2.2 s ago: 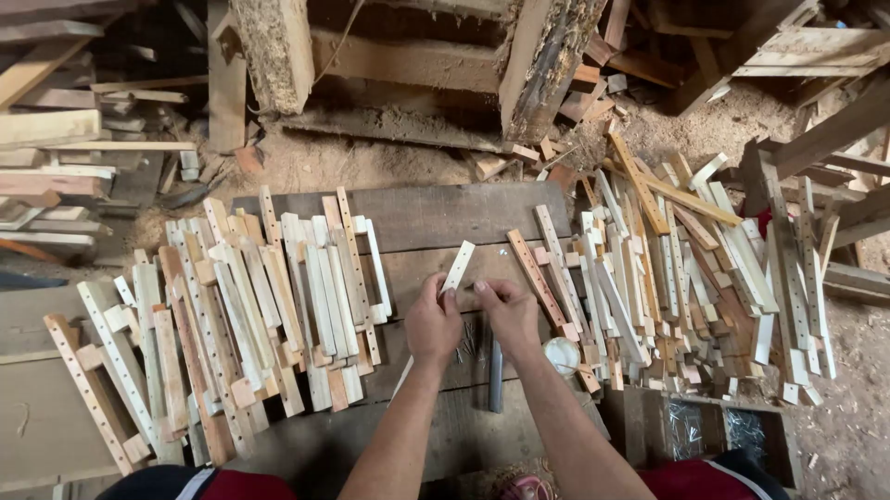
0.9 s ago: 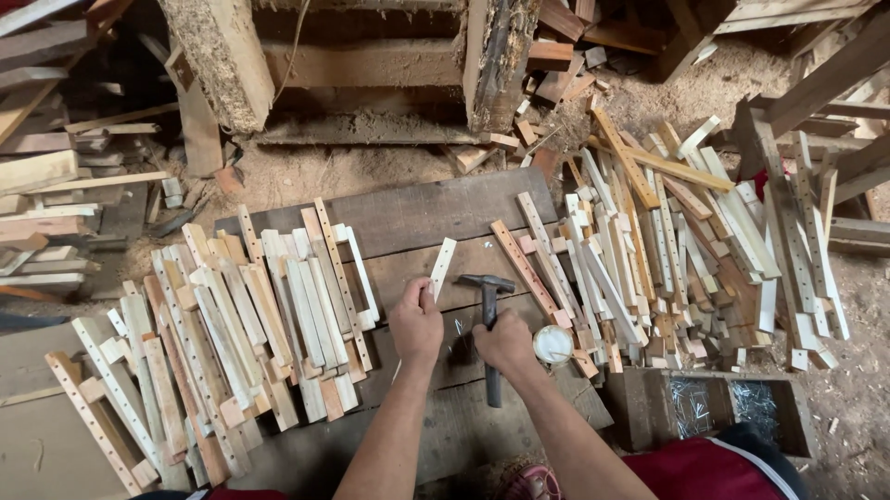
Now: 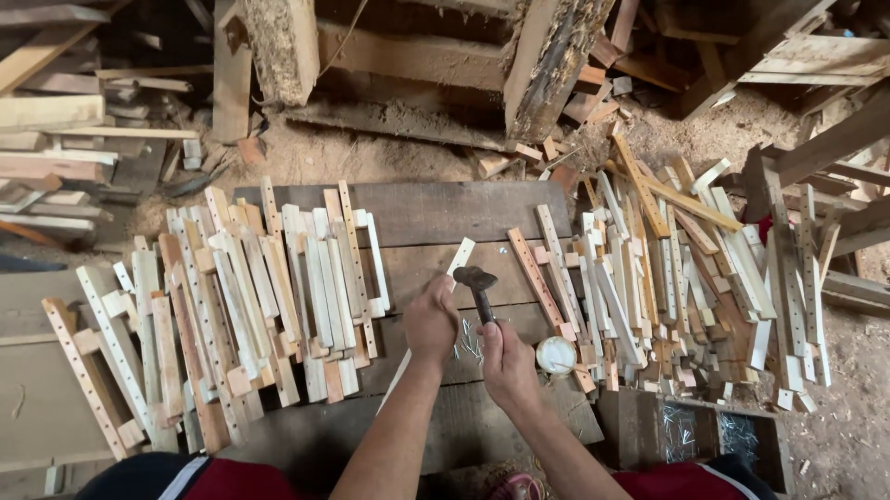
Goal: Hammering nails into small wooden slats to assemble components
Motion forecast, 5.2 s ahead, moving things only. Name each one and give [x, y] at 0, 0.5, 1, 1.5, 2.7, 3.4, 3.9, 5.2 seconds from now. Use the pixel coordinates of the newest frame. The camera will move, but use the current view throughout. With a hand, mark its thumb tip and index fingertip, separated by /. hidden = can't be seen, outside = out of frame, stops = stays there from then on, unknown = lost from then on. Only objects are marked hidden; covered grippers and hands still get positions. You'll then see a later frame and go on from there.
dark-handled hammer: [484, 311] [477, 308] [488, 317] [476, 304] [502, 317] [502, 317] [502, 317] [485, 305]
long pale slat assembly with drilled holes: [428, 319] [427, 320] [429, 324] [429, 317] [414, 292] [410, 325] stops
left hand: [442, 290]/[455, 300] [443, 286]/[445, 270] [442, 289]/[438, 274] [442, 291]/[438, 274] [474, 325]/[481, 307] [443, 291]/[430, 281] [445, 292]/[433, 270] [435, 285]/[442, 281]
right hand: [492, 329]/[479, 331] [482, 324]/[476, 334] [487, 329]/[480, 335] [472, 317]/[481, 335] [500, 302]/[495, 298] [482, 337]/[489, 338] [472, 293]/[470, 292] [485, 321]/[482, 332]

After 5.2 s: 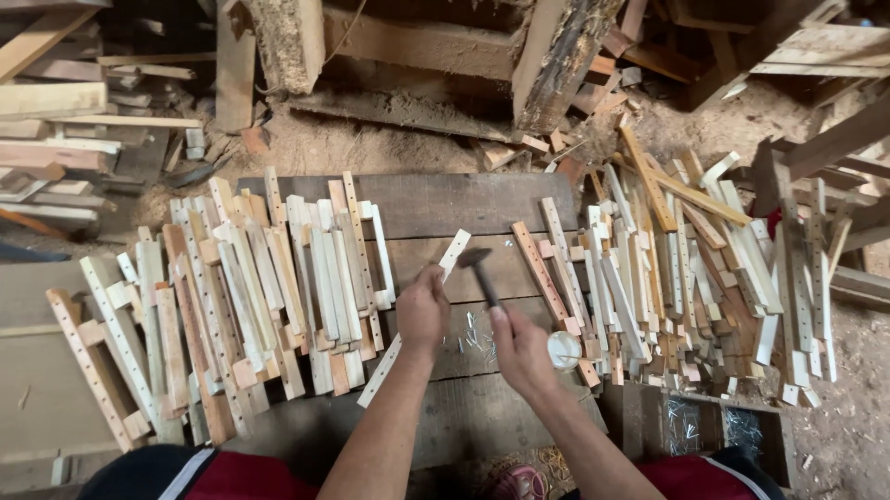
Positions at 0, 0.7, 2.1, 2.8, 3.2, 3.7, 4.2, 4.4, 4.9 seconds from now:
dark-handled hammer: [491, 299] [478, 306] [456, 292] [492, 311] [516, 311] [529, 285] [529, 285] [529, 285] [526, 299]
left hand: [441, 278]/[448, 274] [456, 281]/[438, 271] [445, 285]/[435, 276] [453, 295]/[443, 290] [470, 284]/[450, 259] [468, 283]/[459, 264] [467, 287]/[466, 279] [468, 282]/[469, 279] [453, 276]/[458, 276]
right hand: [492, 315]/[488, 325] [486, 322]/[476, 322] [476, 305]/[480, 317] [506, 318]/[511, 305] [493, 330]/[497, 328] [487, 341]/[490, 340] [472, 271]/[471, 274] [470, 279]/[466, 280] [495, 317]/[515, 314]

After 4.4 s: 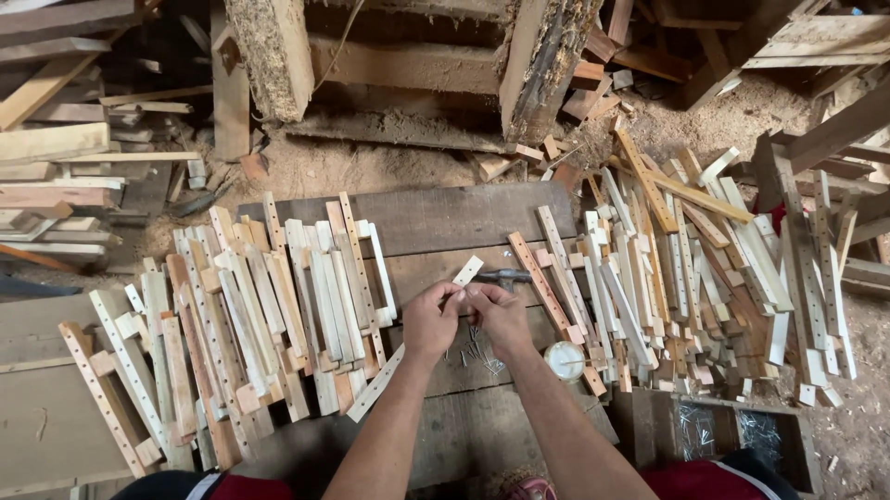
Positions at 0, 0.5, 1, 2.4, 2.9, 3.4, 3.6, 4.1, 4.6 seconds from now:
dark-handled hammer: [506, 281] [510, 313] [522, 316] [497, 313] [475, 312] [517, 320] [510, 331] [516, 340] [516, 340]
long pale slat assembly with drilled holes: [414, 339] [416, 338] [415, 336] [413, 341] [414, 338] [419, 328] [432, 316] [454, 273] [415, 327]
left hand: [465, 294]/[466, 291] [450, 289]/[455, 288] [454, 293]/[458, 285] [451, 300]/[450, 277] [450, 304]/[446, 276] [443, 307]/[445, 315] [420, 284]/[422, 286] [460, 308]/[439, 278] [459, 298]/[447, 288]
right hand: [468, 290]/[465, 291] [497, 327]/[518, 322] [508, 316]/[521, 317] [493, 329]/[492, 340] [465, 323]/[479, 338] [511, 342]/[532, 313] [504, 341]/[515, 328] [541, 301]/[533, 313] [504, 351]/[510, 349]

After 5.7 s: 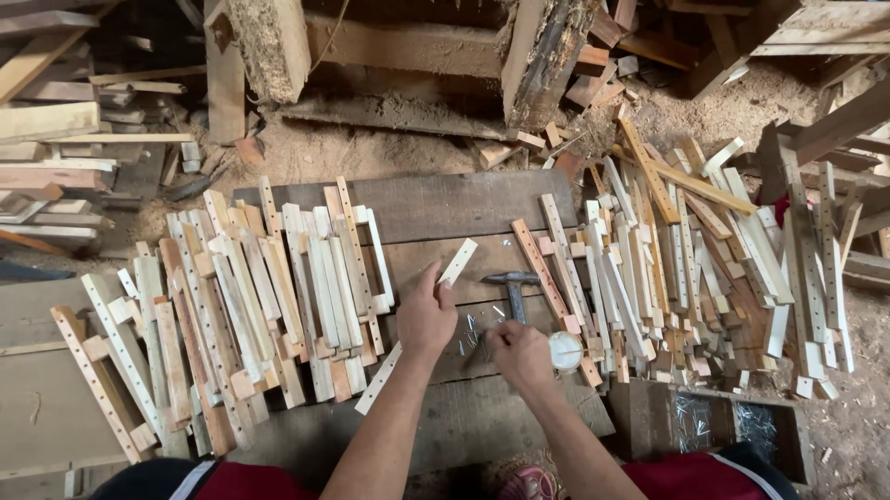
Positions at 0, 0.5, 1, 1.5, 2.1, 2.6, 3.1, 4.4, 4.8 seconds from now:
dark-handled hammer: [517, 317] [517, 317] [517, 317] [517, 317] [523, 311] [483, 301] [485, 299] [480, 297] [471, 304]
left hand: [448, 287]/[439, 264] [444, 289]/[445, 270] [455, 290]/[453, 279] [451, 282]/[455, 280] [451, 278]/[454, 276] [450, 283]/[452, 276] [449, 286]/[451, 281] [448, 292]/[443, 278] [444, 291]/[442, 276]
right hand: [488, 339]/[490, 337] [503, 320]/[499, 317] [471, 294]/[475, 283] [485, 283]/[490, 276] [498, 303]/[509, 309] [481, 311]/[479, 335] [492, 308]/[476, 334] [479, 306]/[475, 316] [471, 314]/[478, 330]

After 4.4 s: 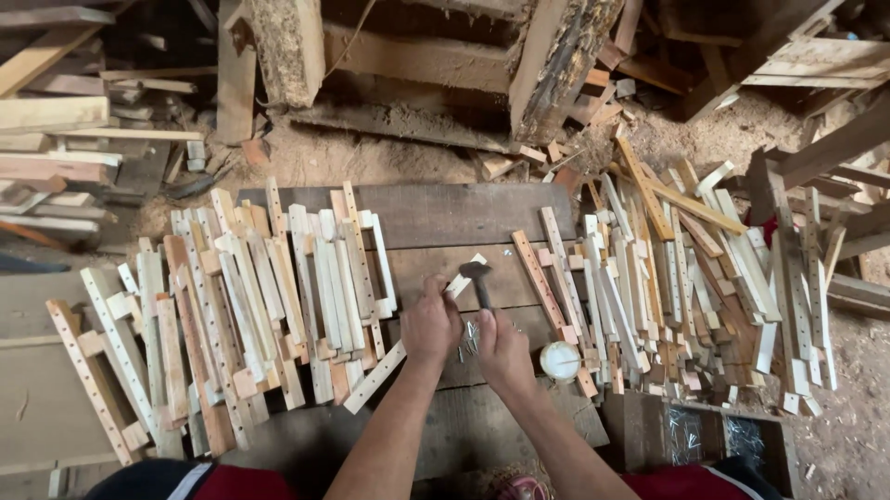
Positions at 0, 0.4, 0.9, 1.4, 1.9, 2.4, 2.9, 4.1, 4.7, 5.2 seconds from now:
dark-handled hammer: [484, 303] [474, 310] [509, 316] [500, 332] stops
long pale slat assembly with drilled holes: [414, 333] [415, 333] [410, 329] [390, 284] [308, 290] [305, 276] stops
left hand: [450, 298]/[445, 284] [447, 297]/[444, 282] [438, 313]/[428, 301] [407, 285]/[396, 283] [314, 287]/[312, 280] [434, 301]/[432, 287] [558, 316]/[556, 316] [448, 315]/[443, 307] [456, 305]/[452, 283] [464, 298]/[465, 295]
right hand: [481, 313]/[476, 323] [473, 320]/[478, 337] [504, 327]/[519, 310] [410, 314]/[404, 314] [340, 304]/[336, 303] [458, 302]/[459, 286] [594, 320]/[597, 317] [490, 321]/[494, 322] [486, 322]/[488, 314] [463, 298]/[472, 280]

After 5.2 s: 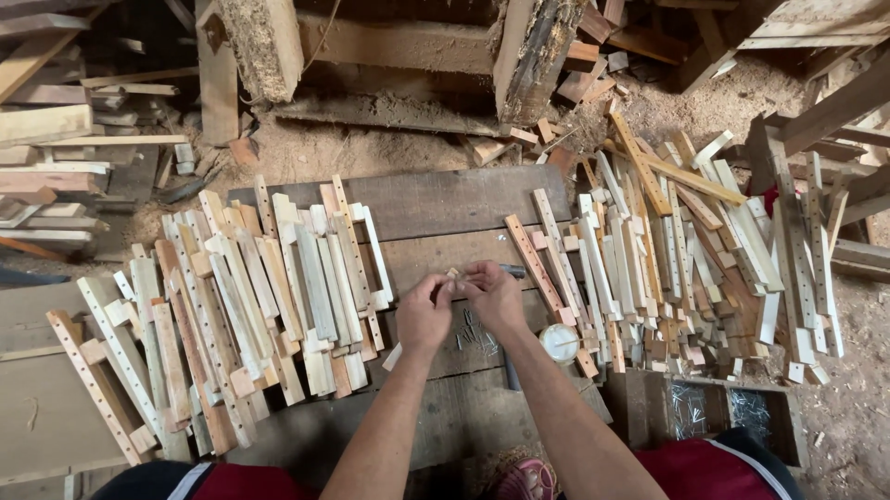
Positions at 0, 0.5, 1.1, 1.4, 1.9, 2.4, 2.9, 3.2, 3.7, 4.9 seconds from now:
dark-handled hammer: [508, 326] [504, 315] [478, 300] [478, 301] [486, 295] [471, 300] [474, 291] [471, 297] [493, 290] [494, 281]
left hand: [456, 286]/[457, 283] [444, 279]/[449, 276] [449, 280]/[451, 274] [448, 280]/[453, 275] [442, 280]/[442, 269] [440, 284]/[438, 275] [440, 284]/[440, 277] stops
right hand: [456, 286]/[465, 267] [489, 316]/[509, 318] [484, 315]/[475, 325] [482, 318]/[471, 331] [496, 319]/[477, 324] [476, 317]/[477, 335] [475, 306]/[479, 331] [470, 313]/[475, 335] [493, 303]/[494, 301] [469, 295]/[469, 290]

